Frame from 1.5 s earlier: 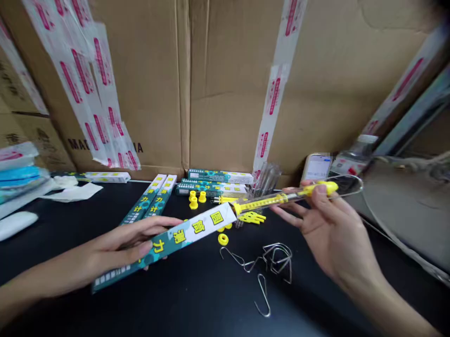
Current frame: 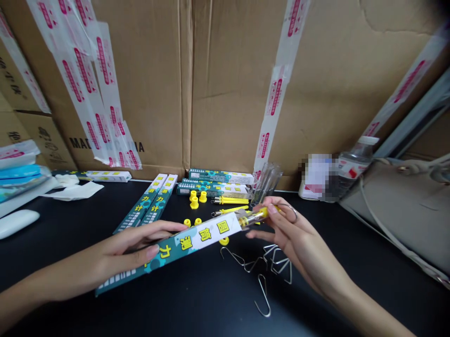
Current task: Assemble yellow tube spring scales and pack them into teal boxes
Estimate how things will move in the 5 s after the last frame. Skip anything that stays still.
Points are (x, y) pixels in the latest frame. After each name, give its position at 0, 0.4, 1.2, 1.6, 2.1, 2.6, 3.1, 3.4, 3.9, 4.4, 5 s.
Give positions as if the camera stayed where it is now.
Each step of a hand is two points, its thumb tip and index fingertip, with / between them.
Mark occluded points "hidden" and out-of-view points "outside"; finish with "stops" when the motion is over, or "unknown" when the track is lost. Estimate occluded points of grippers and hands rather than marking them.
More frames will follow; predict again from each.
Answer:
long teal and white box: (174, 248) (173, 246) (173, 248) (176, 247) (180, 235) (182, 241) (181, 237) (180, 235) (182, 237) (182, 238) (183, 241)
left hand: (160, 250)/(182, 231) (159, 247)/(179, 227) (164, 248)/(184, 233) (167, 248)/(185, 231) (167, 235)/(170, 229) (166, 240)/(171, 232) (165, 236)/(170, 229) (166, 234)/(171, 227) (168, 237)/(172, 229) stops
right hand: (267, 202)/(262, 206) (273, 201)/(263, 200) (251, 219)/(256, 206) (260, 211)/(253, 194) (255, 216)/(249, 209) (249, 222)/(244, 215) (254, 211)/(245, 204) (245, 222)/(241, 206) (246, 229)/(239, 210) (248, 218)/(243, 206) (245, 223)/(245, 224)

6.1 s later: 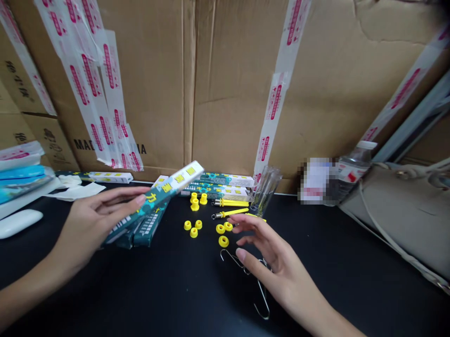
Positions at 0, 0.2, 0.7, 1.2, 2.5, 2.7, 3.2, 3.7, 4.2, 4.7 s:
long teal and white box: (156, 198) (140, 189) (133, 195) (129, 206) (132, 206) (136, 201) (138, 199) (136, 197) (137, 197) (129, 204)
long teal and white box: (131, 232) (131, 232) (131, 232) (131, 232) (144, 208) (144, 208) (145, 206) (146, 203) (146, 204) (143, 206)
long teal and white box: (151, 222) (151, 222) (151, 222) (151, 222) (159, 210) (159, 209) (158, 208) stops
left hand: (151, 199)/(148, 190) (139, 185)/(136, 181) (130, 189)/(134, 186) (132, 197)/(137, 194) (137, 260)/(157, 204) (151, 258)/(169, 213) (149, 250)/(165, 215) (153, 236)/(161, 214) (158, 245)/(166, 204) (229, 209)/(222, 205)
right hand: (238, 245)/(232, 222) (237, 251)/(229, 230) (234, 256)/(225, 240) (234, 259)/(223, 243) (231, 259)/(219, 259) (231, 257)/(219, 259) (249, 233)/(238, 231) (276, 213)/(259, 210) (263, 217)/(251, 210) (267, 224)/(257, 220)

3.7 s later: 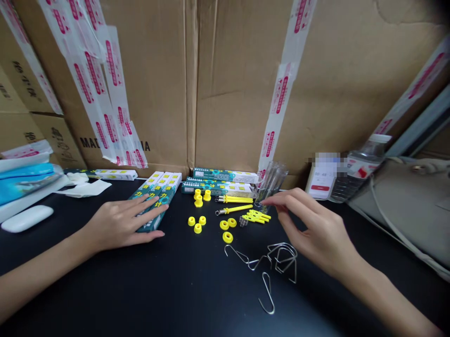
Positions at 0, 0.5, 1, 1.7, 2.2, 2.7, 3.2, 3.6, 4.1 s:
long teal and white box: (141, 194) (141, 193) (133, 200) stops
yellow rod with spring: (235, 209) (235, 209) (237, 209) (235, 191) (200, 238) (204, 245) (205, 255) (205, 254) (207, 250)
yellow ring cap: (228, 237) (228, 237) (228, 237) (228, 237) (233, 239) (235, 242) (235, 248) (235, 249) (223, 251)
left hand: (157, 231)/(165, 210) (163, 240)/(170, 200) (232, 205)/(226, 201) (227, 195)/(228, 193) (189, 240)/(197, 242) (194, 247)/(200, 250) (198, 257)/(202, 262) (198, 257)/(204, 260) (200, 250)/(206, 255)
right hand: (281, 209)/(263, 206) (268, 212)/(255, 206) (271, 220)/(261, 216) (253, 230)/(241, 227) (234, 242)/(226, 238) (234, 245)/(225, 231) (227, 253)/(232, 250) (226, 255)/(231, 249) (226, 256)/(218, 246)

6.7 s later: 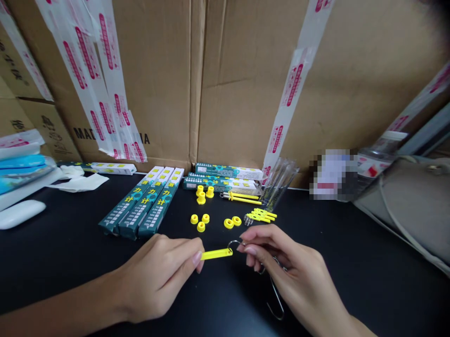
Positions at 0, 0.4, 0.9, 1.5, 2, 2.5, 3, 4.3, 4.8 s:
yellow rod with spring: (207, 255) (207, 258) (200, 256) (209, 261) (211, 266) (215, 285) (216, 291) (210, 262) (205, 243)
metal S-hook: (239, 243) (234, 246) (234, 249) (229, 270) (219, 278) (215, 292) (216, 301) hidden (242, 248)
left hand: (197, 254)/(198, 276) (198, 254)/(196, 281) (202, 259)/(193, 275) (197, 248)/(204, 263) (188, 256)/(211, 273) (200, 269)/(201, 297) (192, 269)/(200, 298) (214, 267)/(211, 264) (210, 251)/(200, 226)
right hand: (247, 244)/(241, 243) (249, 245)/(239, 249) (256, 248)/(237, 247) (232, 260)/(225, 263) (236, 276)/(222, 276) (236, 285)/(236, 305) (236, 293)/(241, 319) (223, 273)/(217, 264) (237, 249)/(229, 246)

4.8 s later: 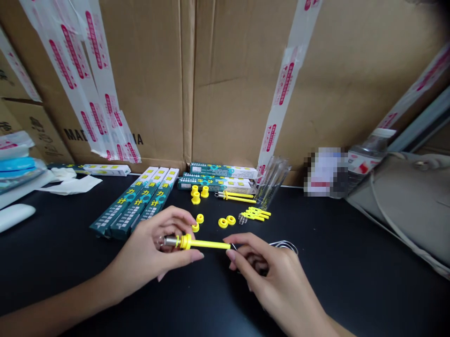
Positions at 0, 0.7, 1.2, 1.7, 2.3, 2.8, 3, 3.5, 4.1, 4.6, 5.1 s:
yellow rod with spring: (197, 243) (191, 232) (188, 238) (175, 249) (186, 254) (200, 266) (201, 276) (196, 256) (194, 264) (191, 264) (191, 256)
yellow ring cap: (186, 242) (202, 245) (200, 269) (160, 286) (172, 291) (169, 309) (158, 323) hidden hidden hidden hidden
metal S-hook: (234, 247) (221, 270) (203, 278) (142, 310) (151, 316) (151, 323) hidden hidden hidden hidden hidden
yellow forked plastic clip: hidden hidden hidden hidden hidden hidden hidden (252, 213) (259, 218) (226, 247) (229, 247)
left hand: (202, 251)/(192, 226) (208, 233)/(205, 228) (197, 215)/(202, 235) (194, 214)/(200, 228) (209, 231)/(204, 242) (221, 266)/(213, 275) (224, 284)/(218, 277) (213, 253)/(214, 268) (214, 260)/(207, 260) (213, 258)/(211, 252) (209, 252)/(205, 249)
right hand: (228, 249)/(221, 245) (209, 267)/(207, 262) (207, 275)/(204, 262) (214, 257)/(209, 264) (219, 271)/(206, 271) (222, 259)/(217, 243) (225, 264)/(215, 261) (269, 233)/(241, 222) (257, 215)/(258, 222) (224, 248)/(226, 256) (226, 242)/(226, 249)

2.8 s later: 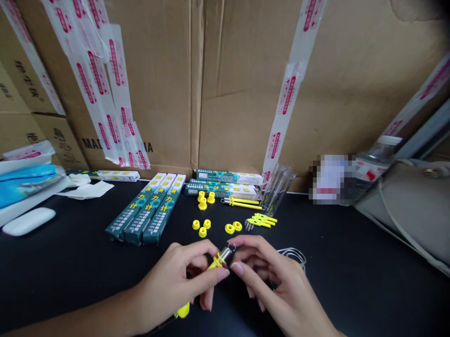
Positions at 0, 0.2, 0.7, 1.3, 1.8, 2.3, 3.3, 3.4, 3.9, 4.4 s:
yellow rod with spring: (210, 270) (212, 279) (205, 260) (204, 267) (201, 267) (201, 260) (197, 262) stops
yellow ring cap: (182, 310) (172, 323) hidden hidden hidden hidden hidden hidden hidden hidden
yellow forked plastic clip: hidden hidden (259, 219) (266, 224) (235, 251) (239, 251) (234, 257) stops
left hand: (230, 270)/(222, 279) (234, 288)/(227, 281) (222, 257)/(223, 272) (223, 264)/(216, 265) (222, 262)/(221, 257) (218, 257)/(214, 254) (213, 256)/(214, 253) (212, 255)/(215, 252) (213, 257)/(213, 254) (212, 257)/(212, 256)
right hand: (232, 263)/(226, 248) (235, 268)/(225, 265) (276, 239)/(248, 228) (264, 221)/(265, 228) (233, 252)/(235, 260) (236, 246)/(235, 254) (232, 253)/(231, 261) (232, 252)/(231, 260) (232, 254)/(230, 265) (231, 250)/(229, 262)

